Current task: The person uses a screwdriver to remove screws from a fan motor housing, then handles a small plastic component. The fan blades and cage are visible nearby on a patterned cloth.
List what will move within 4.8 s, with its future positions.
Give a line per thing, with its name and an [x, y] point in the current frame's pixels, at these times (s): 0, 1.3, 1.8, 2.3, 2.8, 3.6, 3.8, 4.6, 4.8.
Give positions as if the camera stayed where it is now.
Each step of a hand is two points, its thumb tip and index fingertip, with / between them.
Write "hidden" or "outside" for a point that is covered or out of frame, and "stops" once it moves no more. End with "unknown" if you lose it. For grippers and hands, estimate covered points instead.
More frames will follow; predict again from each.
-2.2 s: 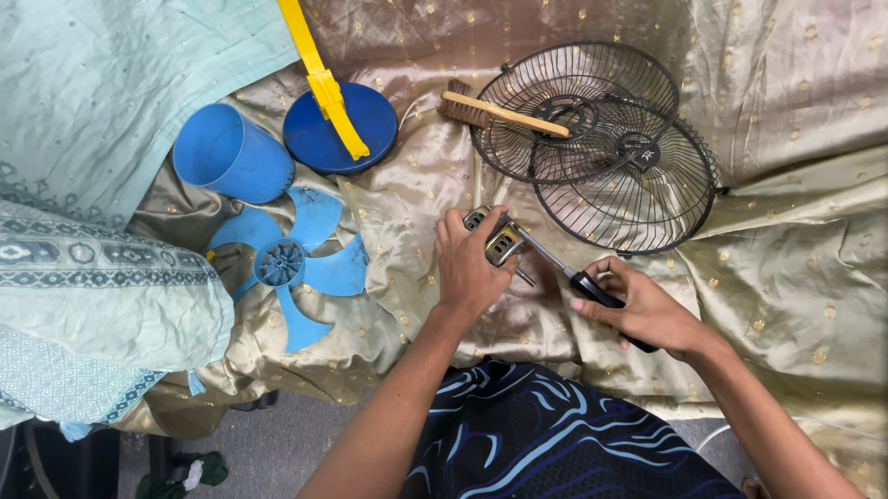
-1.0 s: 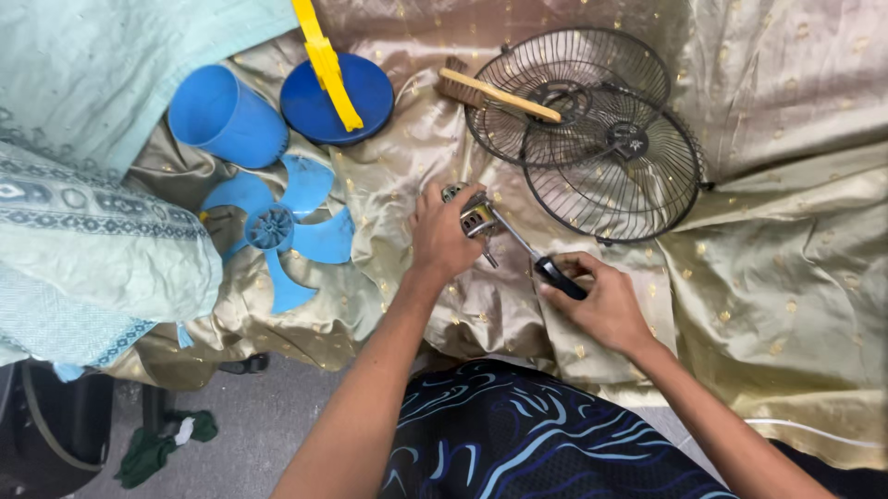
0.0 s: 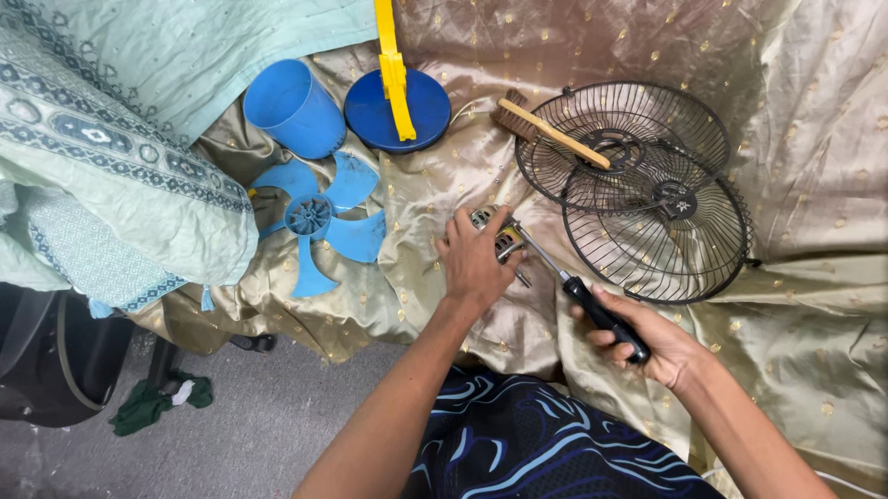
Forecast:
black-handled screwdriver: [577, 290] [576, 287] [570, 271] [549, 274] [582, 265] [579, 309] stops
metal fan motor: [498, 234] [493, 231] [491, 231] [488, 224] [493, 227] [498, 246] [502, 249] [509, 243] [512, 246]
left hand: [523, 255]/[507, 207] [511, 257]/[504, 207] [508, 258]/[502, 210] [504, 258]/[499, 207] [509, 252]/[483, 197] [451, 269]/[472, 241] [448, 246]/[450, 233] [451, 238]/[447, 235] [455, 235]/[447, 233]
right hand: [596, 287]/[579, 313] [590, 283]/[578, 297] [565, 287]/[580, 266] [557, 285]/[560, 318] [591, 294]/[602, 265] [499, 281]/[491, 215] [494, 285]/[510, 226] [516, 261]/[518, 227] [513, 266]/[512, 227]

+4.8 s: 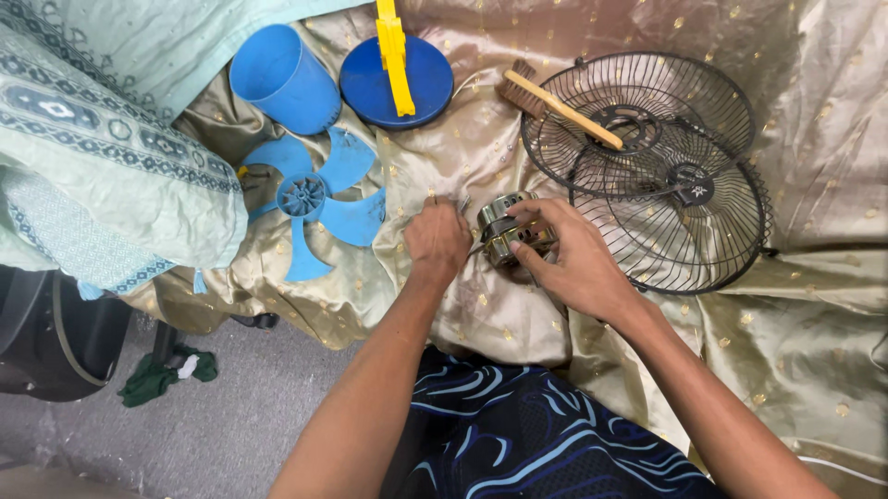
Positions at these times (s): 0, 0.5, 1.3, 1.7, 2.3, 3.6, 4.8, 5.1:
metal fan motor: [512, 229] [510, 234] [515, 228] [517, 210] [529, 205] [538, 218] [549, 221] [549, 218]
left hand: [453, 216]/[445, 214] [486, 219]/[485, 216] [518, 257]/[491, 213] [526, 252]/[482, 186] [535, 235]/[519, 172] [534, 245]/[547, 179] [540, 251]/[567, 201] [541, 250]/[565, 202]
right hand: [513, 250]/[513, 209] [520, 224]/[520, 200] [542, 238]/[545, 233] [549, 240]/[555, 226] [554, 229]/[564, 225] [562, 245]/[575, 211] [572, 233]/[571, 239] [571, 230]/[571, 241]

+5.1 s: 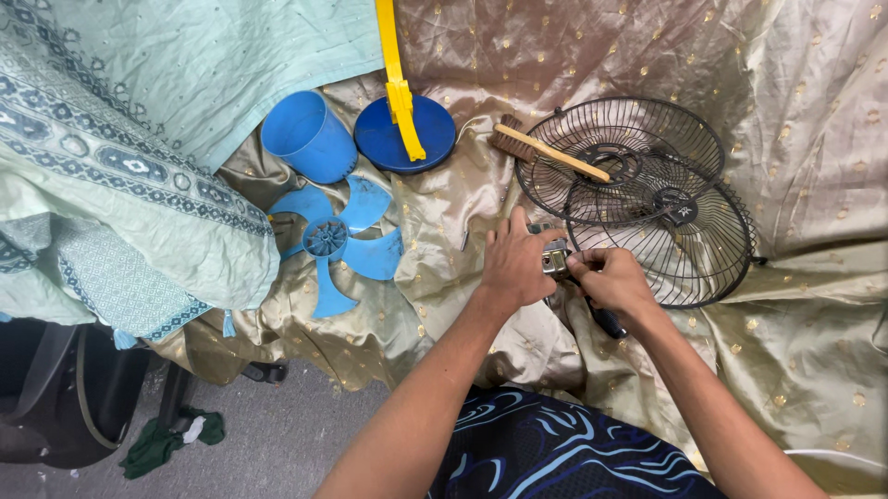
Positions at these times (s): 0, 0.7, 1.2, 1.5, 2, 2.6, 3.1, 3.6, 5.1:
metal fan motor: [548, 251] [544, 255] [544, 258] [542, 259] [541, 257] [533, 268] [509, 276] [510, 280] [514, 262]
left hand: [543, 280]/[561, 236] [550, 285]/[556, 239] [539, 291]/[549, 238] [551, 285]/[551, 242] [552, 285]/[555, 243] [550, 295]/[532, 244] [522, 308]/[497, 254] [520, 320]/[497, 263] [526, 262]/[517, 242]
right hand: [569, 262]/[570, 272] [563, 271]/[563, 266] [562, 272]/[567, 269] [562, 277]/[565, 276] [563, 272]/[569, 269] [555, 281]/[559, 284] [535, 288]/[538, 285] [528, 306]/[538, 298] [539, 260]/[549, 259]

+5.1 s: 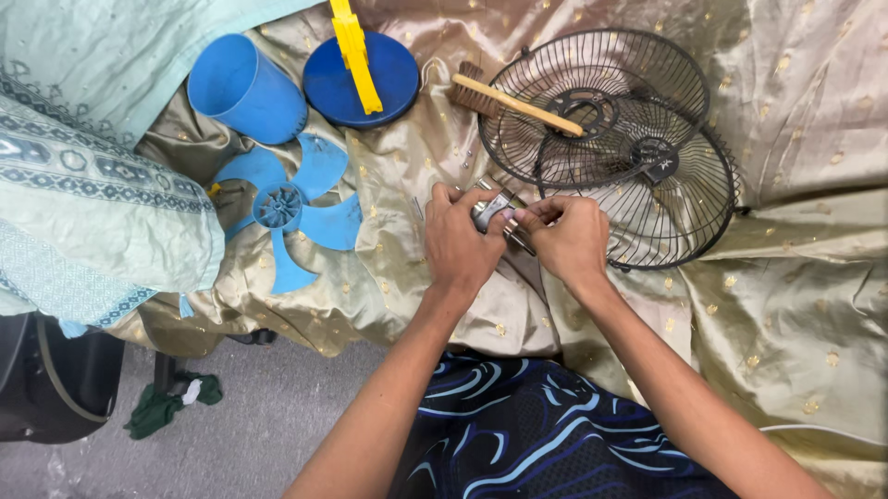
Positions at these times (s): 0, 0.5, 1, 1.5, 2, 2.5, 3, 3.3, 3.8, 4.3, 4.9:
metal fan motor: [490, 218] [479, 212] [482, 212] [483, 210] [484, 210] [502, 201] [504, 202] [510, 205] [505, 224] [499, 220] [495, 221]
left hand: [503, 217]/[492, 195] [481, 195]/[474, 179] [480, 194]/[476, 177] [485, 194]/[477, 176] [469, 195]/[474, 173] [482, 190]/[497, 170] [521, 221]/[498, 176] [513, 239]/[498, 169] [492, 259]/[507, 208] [491, 265]/[515, 226] [493, 261]/[513, 230]
right hand: [518, 213]/[529, 212] [502, 199]/[509, 188] [506, 199]/[510, 192] [510, 199]/[516, 193] [505, 195]/[509, 167] [527, 193]/[531, 170] [534, 199]/[533, 180] [539, 203]/[539, 185] [535, 239]/[539, 232] [531, 240]/[528, 238] [534, 242]/[532, 253]

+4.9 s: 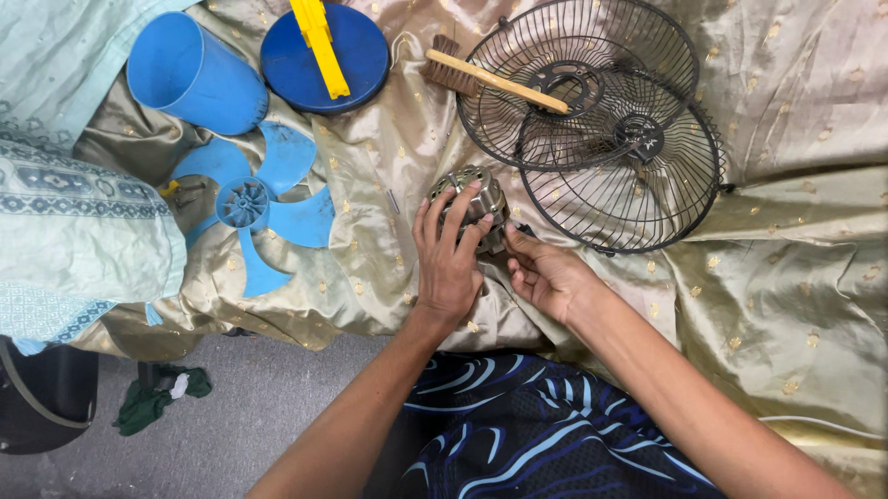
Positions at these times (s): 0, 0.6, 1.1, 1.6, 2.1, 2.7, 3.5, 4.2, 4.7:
left hand: [469, 251]/[488, 219] [469, 251]/[481, 219] [469, 254]/[483, 220] [467, 252]/[483, 217] [486, 249]/[491, 198] [499, 231]/[495, 194] [492, 210]/[476, 191] [483, 206]/[462, 188] [476, 216]/[458, 193]
right hand: [511, 228]/[510, 239] [499, 225]/[502, 233] [502, 232]/[524, 228] [501, 222]/[538, 215] [539, 219]/[534, 219] [560, 209]/[533, 214] [436, 140]/[434, 132] [435, 131]/[440, 127] [445, 127]/[440, 119]

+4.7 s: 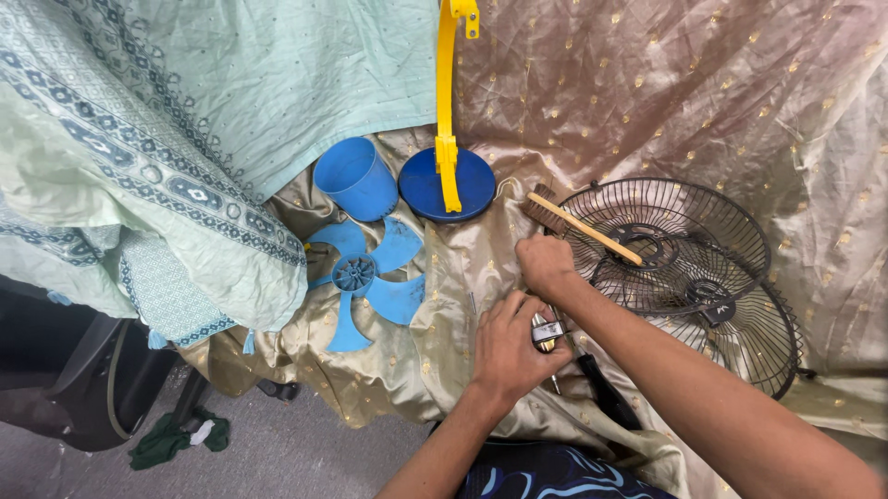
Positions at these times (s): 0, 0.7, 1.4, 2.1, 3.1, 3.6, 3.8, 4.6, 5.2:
metal fan motor: [541, 330] [542, 328] [576, 354] stops
left hand: [556, 343]/[545, 319] [554, 345]/[541, 319] [591, 380]/[587, 355] [590, 385]/[589, 361] stops
right hand: [532, 262]/[528, 255] [537, 258]/[531, 239] [598, 341]/[593, 333] [601, 357]/[603, 347] [600, 355]/[597, 354] [601, 358]/[597, 347] [607, 362]/[611, 347] [601, 359]/[607, 343] [605, 355]/[613, 335]

